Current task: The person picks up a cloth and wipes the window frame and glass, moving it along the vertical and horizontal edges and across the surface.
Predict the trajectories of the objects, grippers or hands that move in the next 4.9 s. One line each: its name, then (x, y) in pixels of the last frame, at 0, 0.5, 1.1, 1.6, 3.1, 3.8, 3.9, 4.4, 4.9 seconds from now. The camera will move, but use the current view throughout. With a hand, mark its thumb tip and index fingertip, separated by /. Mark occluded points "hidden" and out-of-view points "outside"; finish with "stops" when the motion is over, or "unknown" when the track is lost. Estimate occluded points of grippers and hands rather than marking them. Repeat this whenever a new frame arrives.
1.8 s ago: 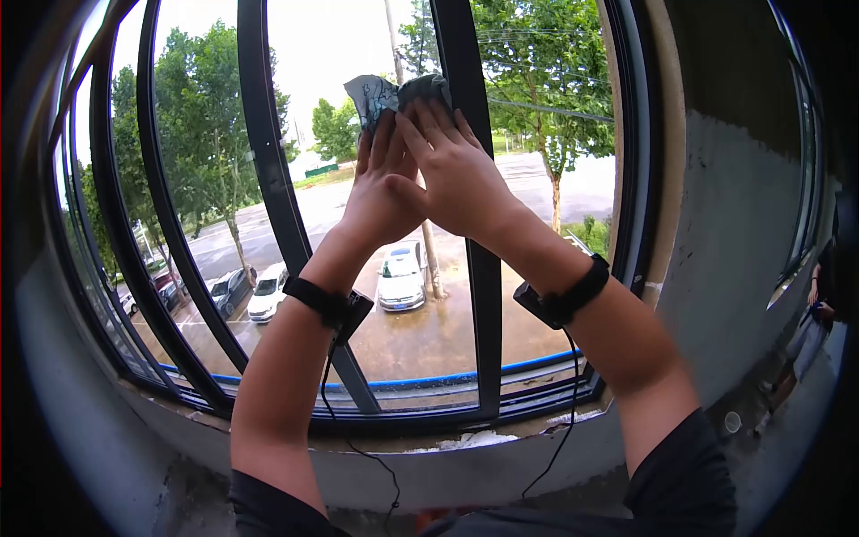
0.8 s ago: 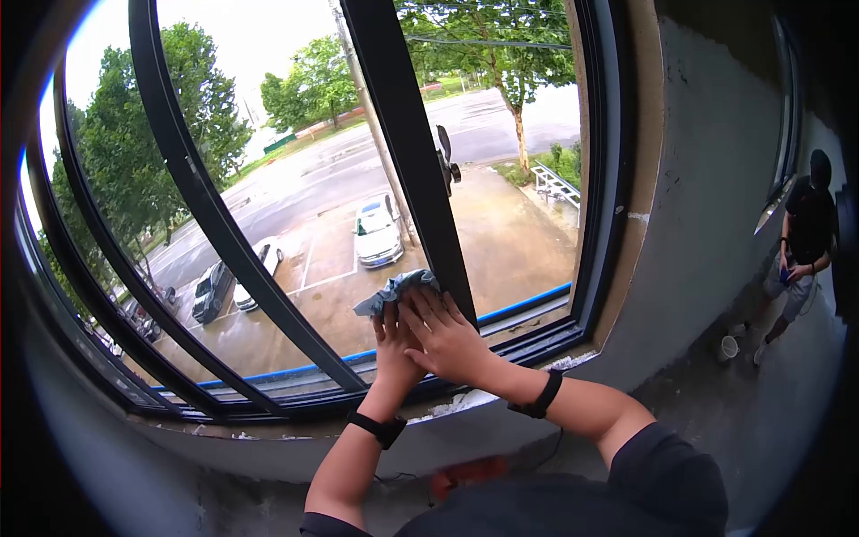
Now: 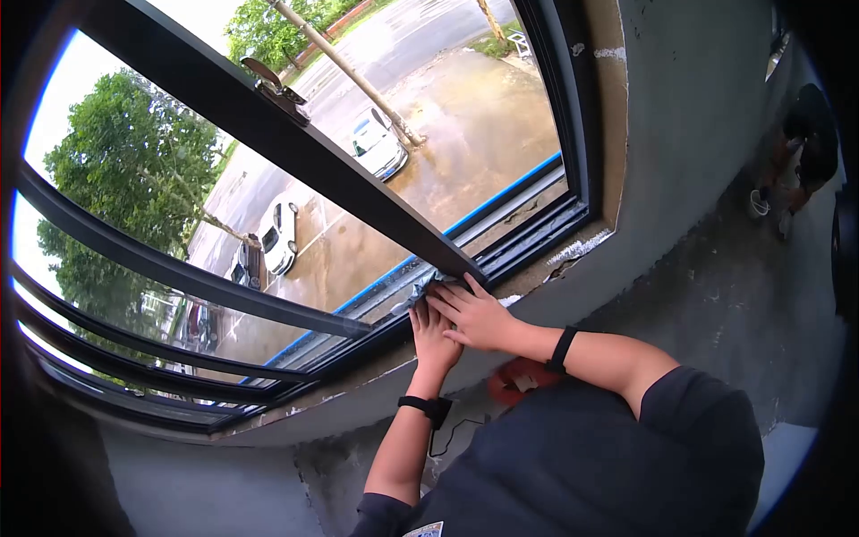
blue-green cleaning cloth: (425, 289) (398, 274) (256, 257) (324, 281) (279, 301) (221, 313) (240, 324) (336, 332) (318, 290)
left hand: (461, 322)/(438, 289) (435, 310)/(411, 277) (338, 276)/(287, 245) (383, 296)/(342, 274) (340, 314)/(295, 296) (283, 317)/(238, 306) (301, 325)/(258, 315) (384, 338)/(352, 324) (376, 306)/(337, 284)
right hand: (445, 334)/(432, 296) (414, 331)/(397, 288) (292, 319)/(249, 282) (347, 329)/(312, 300) (307, 347)/(274, 321) (254, 355)/(220, 335) (273, 362)/(239, 344) (360, 365)/(333, 347) (345, 336)/(314, 308)

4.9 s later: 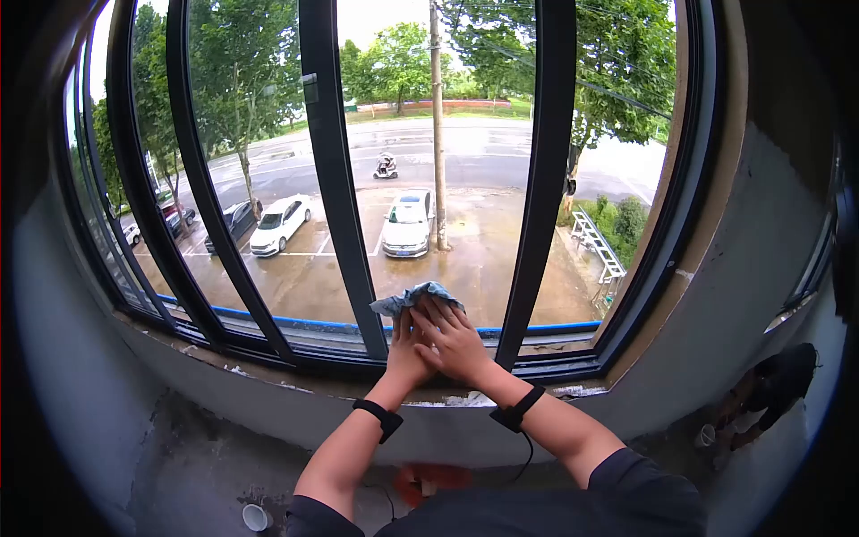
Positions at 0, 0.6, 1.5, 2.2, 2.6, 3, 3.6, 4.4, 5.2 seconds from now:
blue-green cleaning cloth: (417, 299) (478, 95) outside outside outside outside outside (535, 86) (521, 193)
left hand: (441, 343)/(429, 306) (481, 197)/(489, 129) outside outside outside outside (548, 50)/outside (537, 165)/(544, 106) (520, 254)/(519, 202)
right hand: (419, 346)/(416, 308) (471, 178)/(489, 110) outside outside outside outside (531, 37)/outside (527, 168)/(556, 97) (512, 258)/(533, 194)

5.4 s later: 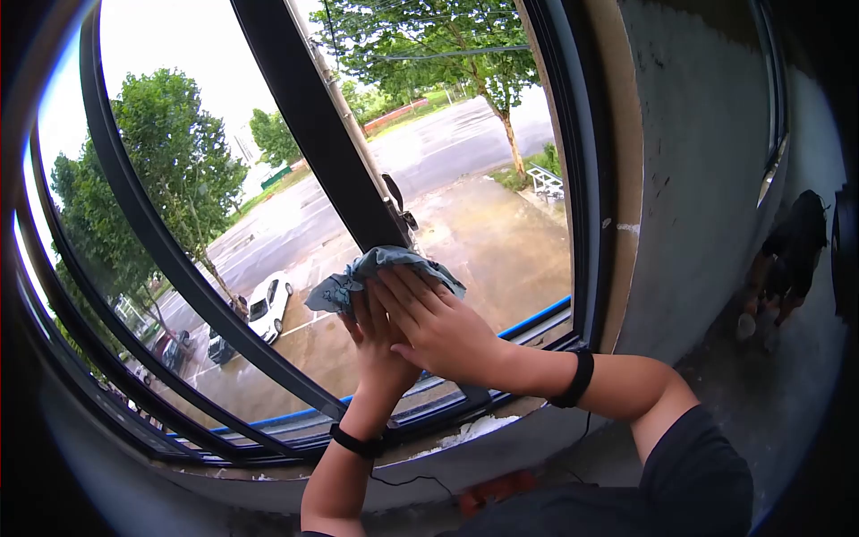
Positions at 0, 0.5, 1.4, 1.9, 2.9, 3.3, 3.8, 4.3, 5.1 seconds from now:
blue-green cleaning cloth: (380, 278) (411, 327) (458, 383) (469, 396) (444, 369) (430, 326) (400, 295) (425, 333) (466, 383)
left hand: (421, 327)/(389, 283) (442, 366)/(419, 328) (466, 421)/(449, 388) (466, 434)/(454, 403) (449, 409)/(435, 374) (461, 372)/(434, 334) (450, 340)/(414, 302) (456, 370)/(438, 336) (492, 413)/(477, 389)
right hand: (398, 349)/(378, 286) (424, 380)/(412, 331) (462, 420)/(454, 385) (467, 433)/(467, 398) (446, 418)/(441, 372) (435, 370)/(420, 339) (435, 336)/(408, 310) (462, 369)/(435, 345) (491, 412)/(468, 390)

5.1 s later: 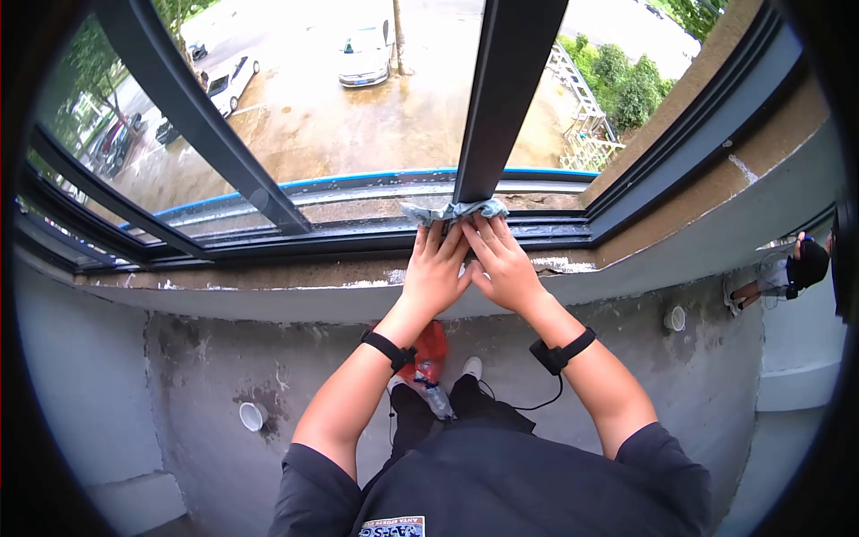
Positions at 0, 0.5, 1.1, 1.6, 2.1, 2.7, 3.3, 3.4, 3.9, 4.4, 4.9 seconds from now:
blue-green cleaning cloth: (456, 212) (425, 210) (310, 210) (234, 219) (207, 228) (296, 186) (365, 35) outside hidden hidden hidden
left hand: (470, 264)/(465, 226) (446, 259)/(429, 219) (347, 257)/(321, 221) (275, 259)/(245, 230) (253, 259)/(215, 235) (340, 239)/(298, 187) (384, 157)/(353, 53) (385, 126)/(358, 9) unknown
right hand: (476, 264)/(463, 224) (434, 262)/(410, 221) (331, 254)/(291, 223) (249, 262)/(215, 241) (217, 264)/(191, 247) (294, 234)/(260, 202) (350, 157)/(330, 23) (347, 111)/outside unknown

